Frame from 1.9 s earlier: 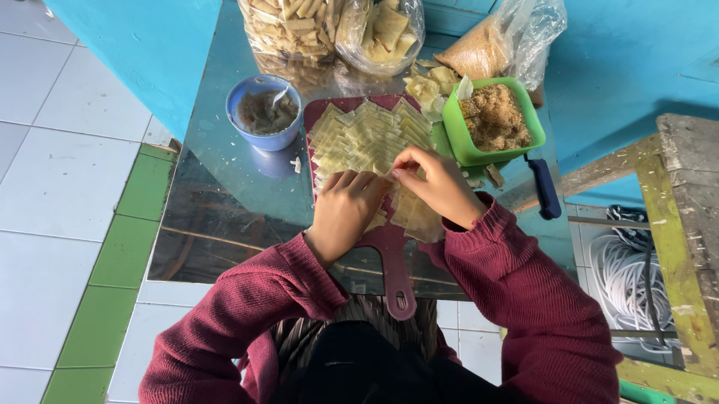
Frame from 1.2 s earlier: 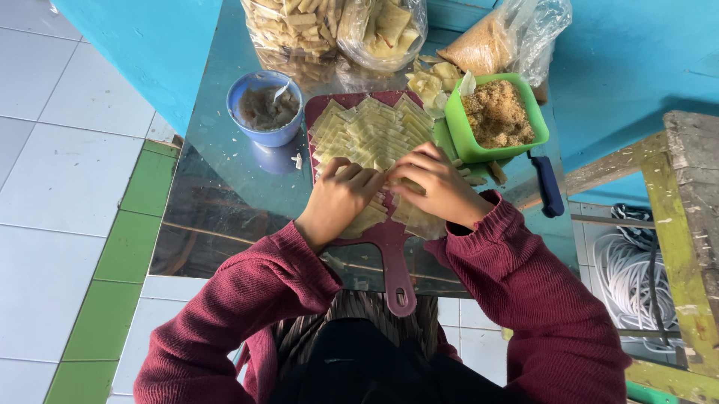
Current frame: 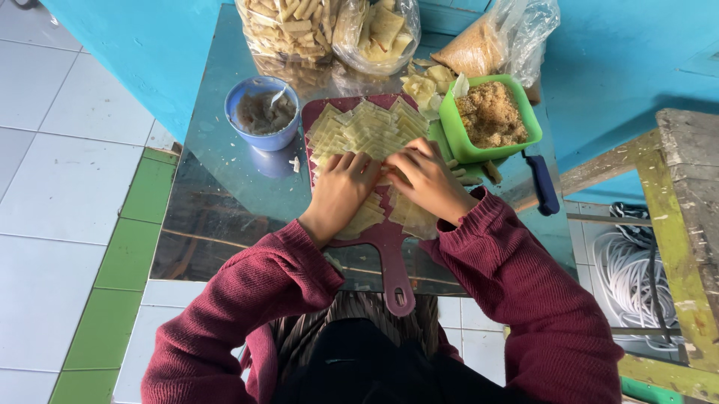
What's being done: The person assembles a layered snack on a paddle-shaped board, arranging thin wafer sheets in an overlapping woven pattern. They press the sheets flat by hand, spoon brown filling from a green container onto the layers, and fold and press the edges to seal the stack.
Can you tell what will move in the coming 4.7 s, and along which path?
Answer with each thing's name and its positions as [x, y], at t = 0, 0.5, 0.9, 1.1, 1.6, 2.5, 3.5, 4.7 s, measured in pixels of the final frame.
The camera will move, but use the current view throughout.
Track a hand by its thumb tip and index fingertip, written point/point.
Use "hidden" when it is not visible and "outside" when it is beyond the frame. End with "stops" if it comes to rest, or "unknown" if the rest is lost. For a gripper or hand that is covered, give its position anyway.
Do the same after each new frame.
thin pastry wrapper roll: [383, 175] [383, 178] [385, 174] [384, 174] [385, 166] [467, 201] [467, 201] hidden
left hand: [376, 176]/[373, 164] [376, 169]/[374, 164] [376, 174]/[376, 165] [373, 174]/[374, 161] [371, 169]/[378, 155] [362, 181]/[374, 162] [349, 172]/[353, 154] [365, 170]/[345, 157]
right hand: [389, 177]/[388, 165] [390, 168]/[391, 160] [390, 172]/[391, 164] [389, 169]/[389, 162] [393, 164]/[390, 158] [469, 151]/[461, 135] [486, 105]/[484, 105] [383, 155]/[385, 153]

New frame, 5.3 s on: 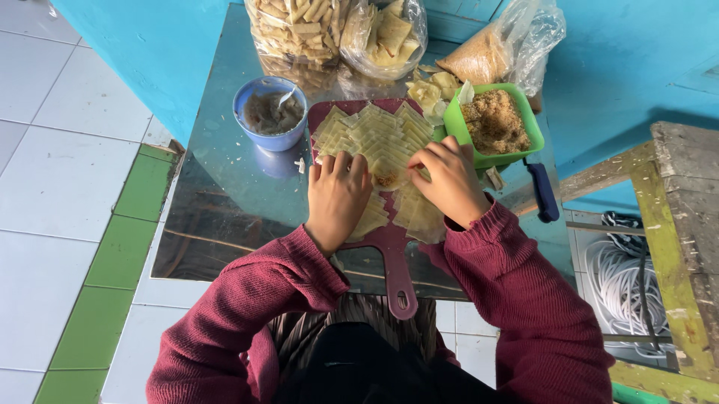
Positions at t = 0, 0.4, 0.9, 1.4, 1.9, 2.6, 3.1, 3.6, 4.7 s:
left hand: [366, 172]/[358, 168] [382, 176]/[374, 173] [384, 181]/[377, 176] [383, 184]/[375, 173] [372, 189]/[378, 179] [383, 181]/[377, 171] [384, 175]/[383, 165] [384, 179]/[382, 171] [376, 172]/[383, 158]
right hand: [411, 174]/[414, 168] [411, 175]/[415, 168] [405, 172]/[408, 165] [400, 181]/[393, 175] [401, 185]/[396, 180] [396, 180]/[397, 174] [396, 176]/[400, 172] [398, 179]/[400, 172] [402, 167]/[399, 159]

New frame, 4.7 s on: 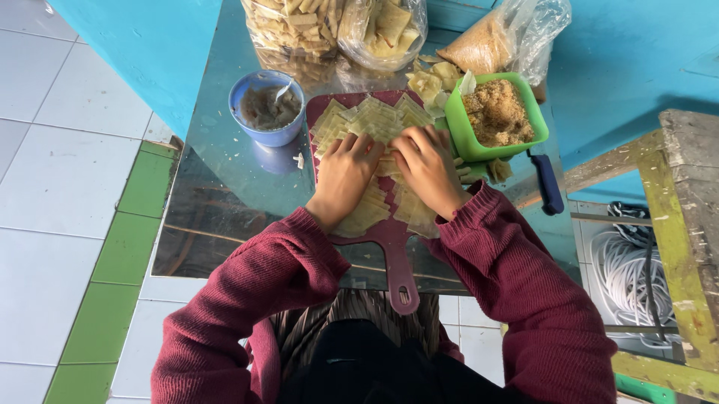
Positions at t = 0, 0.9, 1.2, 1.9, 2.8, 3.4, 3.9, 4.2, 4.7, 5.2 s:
thin pastry wrapper roll: [388, 154] [380, 142] [424, 145] [439, 175] stops
left hand: [371, 161]/[378, 147] [374, 178]/[379, 168] [374, 182]/[381, 168] [366, 169]/[372, 153] [391, 176]/[362, 154] [384, 166]/[369, 153] [378, 160]/[375, 146] [382, 164]/[382, 154] [383, 164]/[380, 149] [382, 168]/[377, 161]
right hand: [398, 156]/[394, 147] [393, 149]/[392, 136] [443, 139]/[437, 130] [485, 121]/[489, 121] [388, 166]/[387, 154] [397, 161]/[396, 157] [412, 163]/[419, 157] [411, 158]/[416, 154] [398, 157]/[398, 152] [402, 170]/[392, 159]

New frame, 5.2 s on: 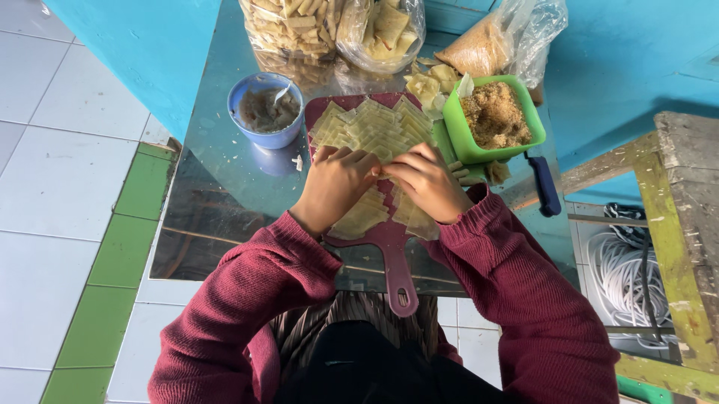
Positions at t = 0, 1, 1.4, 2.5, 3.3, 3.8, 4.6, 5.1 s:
thin pastry wrapper roll: [383, 172] [376, 163] [375, 163] [374, 159] [365, 139] [450, 182] [450, 182] hidden
left hand: [377, 176]/[372, 170] [373, 163]/[370, 157] [373, 169]/[368, 160] [371, 165]/[364, 154] [361, 171]/[364, 159] [357, 172]/[361, 162] [347, 164]/[335, 150] [355, 166]/[336, 149]
right hand: [396, 178]/[387, 168] [384, 164]/[386, 156] [384, 170]/[383, 162] [382, 163]/[382, 156] [376, 144]/[372, 131] [485, 131]/[480, 112] [475, 108]/[476, 112] [367, 157]/[365, 150]

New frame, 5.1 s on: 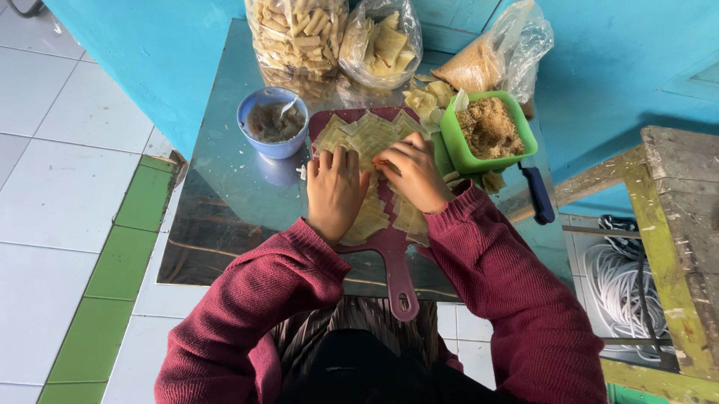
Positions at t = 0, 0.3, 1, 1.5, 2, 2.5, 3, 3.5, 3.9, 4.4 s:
thin pastry wrapper roll: [372, 164] [374, 165] [381, 164] [391, 163] [384, 165] [386, 174] [384, 169] [386, 160] [382, 159] [385, 166]
left hand: [369, 176]/[352, 160] [378, 174]/[355, 159] [370, 170]/[357, 160] [382, 168]/[378, 163] [379, 171]/[379, 156] [380, 180]/[378, 171] [376, 167]/[375, 160] [381, 167]/[373, 156] [379, 159]/[375, 153] [383, 172]/[379, 162]
right hand: [380, 168]/[378, 161] [379, 166]/[382, 161] [393, 160]/[399, 158] [407, 161]/[412, 157] [397, 164]/[393, 158] [399, 174]/[393, 172] [394, 180]/[393, 168] [391, 162]/[391, 156] [390, 161]/[393, 157] [392, 170]/[393, 163]

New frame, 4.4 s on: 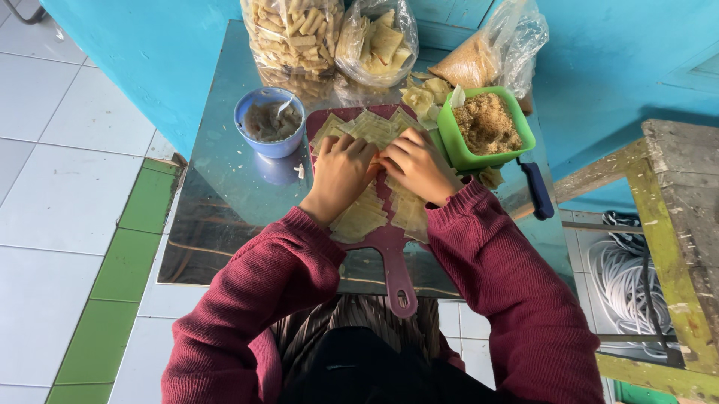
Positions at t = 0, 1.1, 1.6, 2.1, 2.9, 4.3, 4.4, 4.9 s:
thin pastry wrapper roll: hidden hidden hidden hidden [488, 219] [479, 199] [471, 198] [440, 200]
thin pastry wrapper roll: [377, 160] [376, 151] [374, 145] [376, 141] [455, 196] hidden hidden hidden
left hand: [376, 167]/[372, 157] [370, 152]/[367, 146] [363, 148]/[366, 140] [366, 171]/[368, 165] [378, 168]/[382, 158] [462, 213]/[467, 193] [463, 208]/[467, 189] [429, 195]/[440, 193]
right hand: [385, 164]/[385, 157] [384, 157]/[384, 151] [388, 150]/[382, 144] [388, 146]/[380, 139] [486, 205]/[493, 196] [494, 193]/[484, 191] [482, 191]/[474, 191] [465, 202]/[457, 193]

